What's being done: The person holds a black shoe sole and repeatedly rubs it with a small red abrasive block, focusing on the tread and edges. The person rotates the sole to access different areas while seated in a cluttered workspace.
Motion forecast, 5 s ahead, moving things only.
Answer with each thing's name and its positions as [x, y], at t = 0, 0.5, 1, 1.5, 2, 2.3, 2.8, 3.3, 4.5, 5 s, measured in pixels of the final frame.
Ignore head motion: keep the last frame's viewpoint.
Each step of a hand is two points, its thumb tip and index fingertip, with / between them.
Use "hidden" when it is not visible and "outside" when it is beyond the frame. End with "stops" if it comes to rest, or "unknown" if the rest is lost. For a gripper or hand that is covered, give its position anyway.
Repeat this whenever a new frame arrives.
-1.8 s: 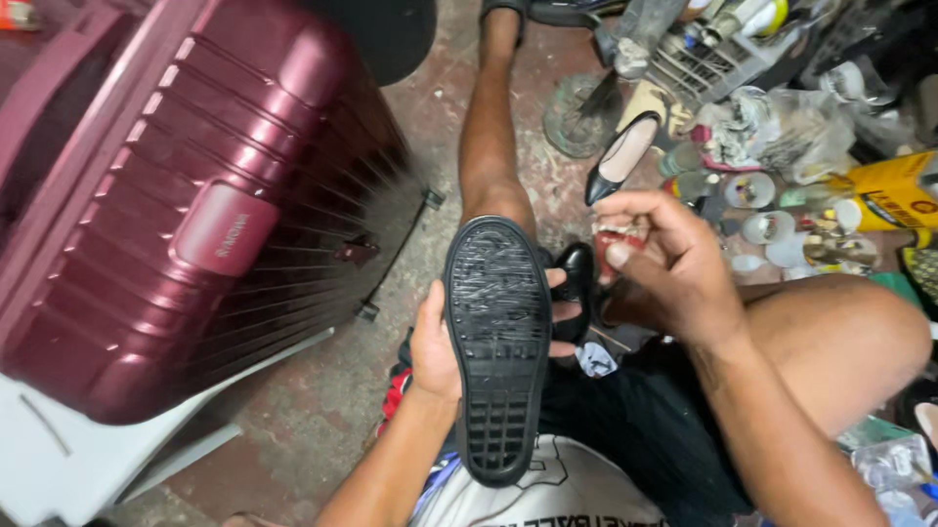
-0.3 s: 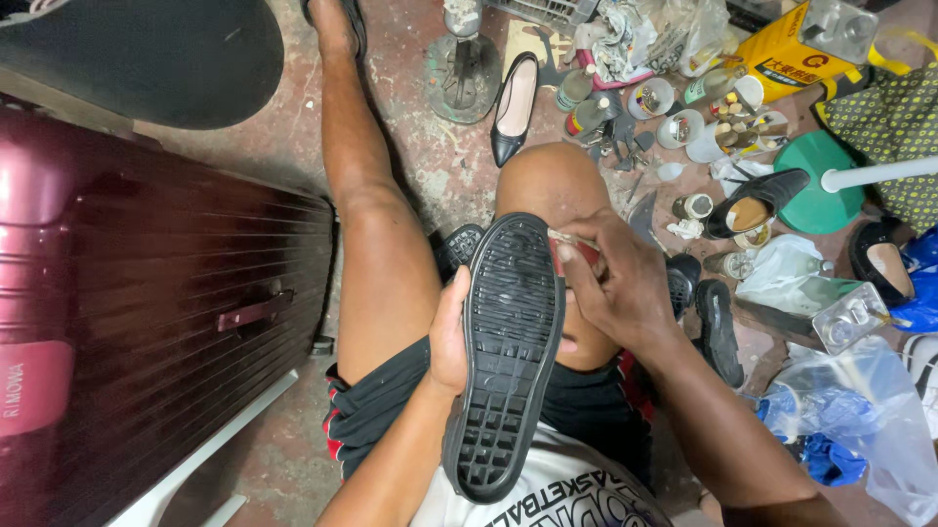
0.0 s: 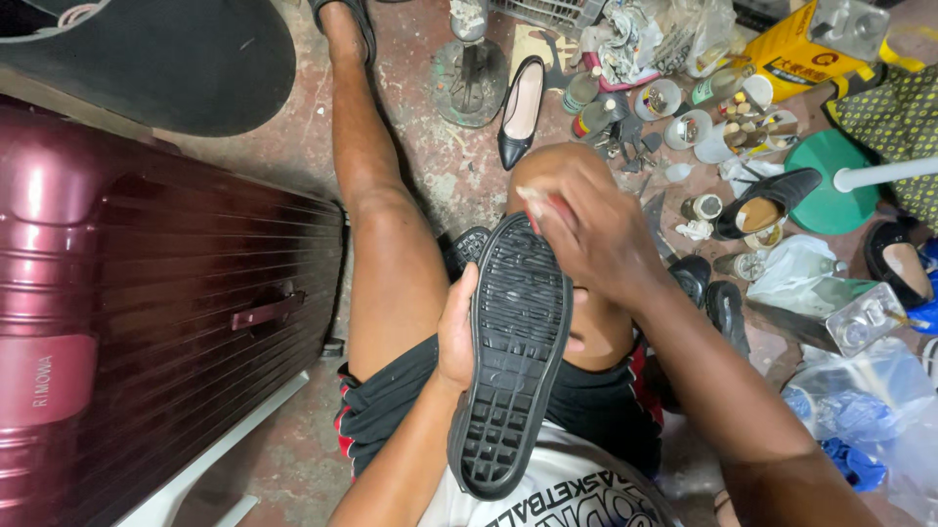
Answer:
black shoe with ridged sole: [511, 353] [512, 355] [512, 357] [507, 353] [514, 363] [515, 369] [521, 363] [520, 362] [504, 371] [479, 388]
small red abrasive block: [550, 212] [557, 221] [567, 235] [601, 257] [577, 233] [578, 232] [579, 230] [573, 226] [614, 274] [573, 295]
left hand: [468, 265]/[545, 259] [470, 265]/[546, 255] [464, 267]/[545, 258] [462, 265]/[544, 257] [476, 268]/[552, 265] [477, 268]/[553, 259] [482, 270]/[560, 262] [483, 267]/[561, 263] [454, 307]/[545, 295] [482, 327]/[456, 266]
right hand: [540, 213]/[543, 193] [544, 225]/[547, 203] [559, 235]/[555, 210] [589, 258]/[587, 238] [550, 236]/[543, 219] [537, 243]/[529, 228] [565, 230]/[561, 218] [555, 222]/[551, 213] [572, 276]/[560, 253] [520, 298]/[534, 285]

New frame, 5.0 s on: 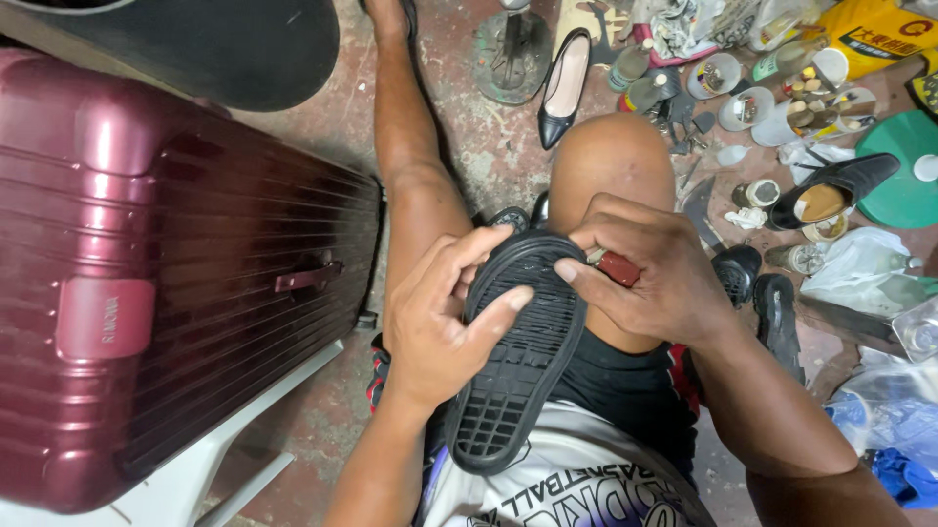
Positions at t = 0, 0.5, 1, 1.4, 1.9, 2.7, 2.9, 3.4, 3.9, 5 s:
black shoe with ridged sole: [516, 354] [510, 365] [529, 353] [503, 313] [489, 304] [558, 323] [573, 339] [571, 350] [565, 351] [560, 365]
small red abrasive block: [616, 266] [604, 282] [620, 266] [816, 312] [795, 132] [696, 211] [694, 241] [636, 220] [630, 223] [600, 221]
left hand: [521, 294]/[498, 232] [502, 275]/[487, 248] [460, 267]/[576, 264] [448, 233]/[538, 220] [430, 237]/[511, 215] [494, 232]/[595, 213] [524, 239]/[618, 236] [528, 254]/[611, 251] [521, 250]/[609, 254] [520, 253]/[600, 252]
right hand: [561, 268]/[575, 255] [549, 290]/[564, 266] [578, 265]/[581, 236] [834, 276]/[783, 300] [874, 64]/[790, 77] [691, 232]/[709, 177] [688, 250]/[697, 220] [624, 228]/[624, 211] [619, 228]/[623, 207] [585, 228]/[582, 216]

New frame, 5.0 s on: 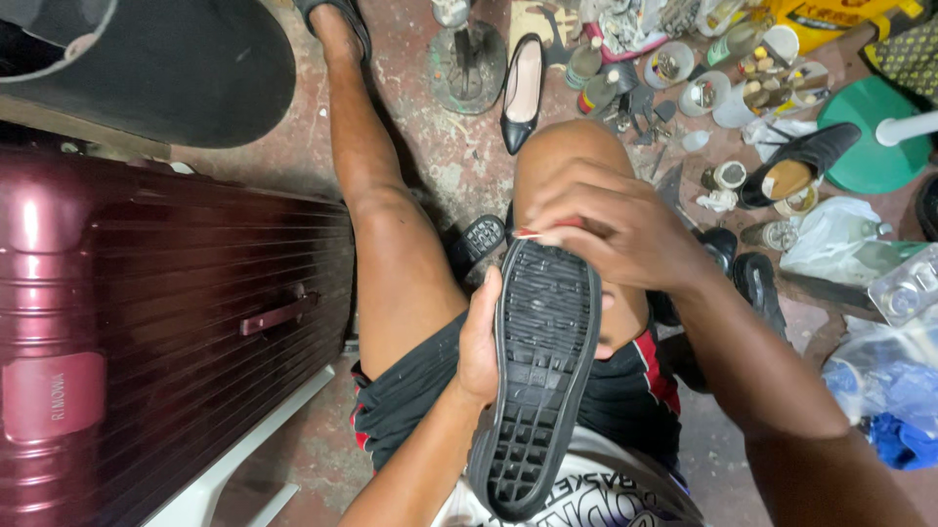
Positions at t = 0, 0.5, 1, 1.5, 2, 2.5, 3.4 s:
black shoe with ridged sole: [536, 376] [540, 378] [538, 372] [535, 375] [537, 377] [496, 359] [453, 323]
small red abrasive block: [557, 227] [552, 232] [579, 188] [548, 224] [530, 237] [625, 262] [530, 337]
left hand: [484, 266]/[566, 255] [490, 264]/[575, 260] [490, 269]/[575, 261] [486, 265]/[567, 254] [488, 265]/[565, 255] [414, 269]/[520, 234] [421, 307]/[384, 254]
right hand: [543, 235]/[538, 224] [544, 234]/[533, 227] [542, 202]/[543, 194] [540, 227]/[536, 221] [535, 240]/[523, 233] [602, 251]/[587, 241] [492, 338]/[486, 322]

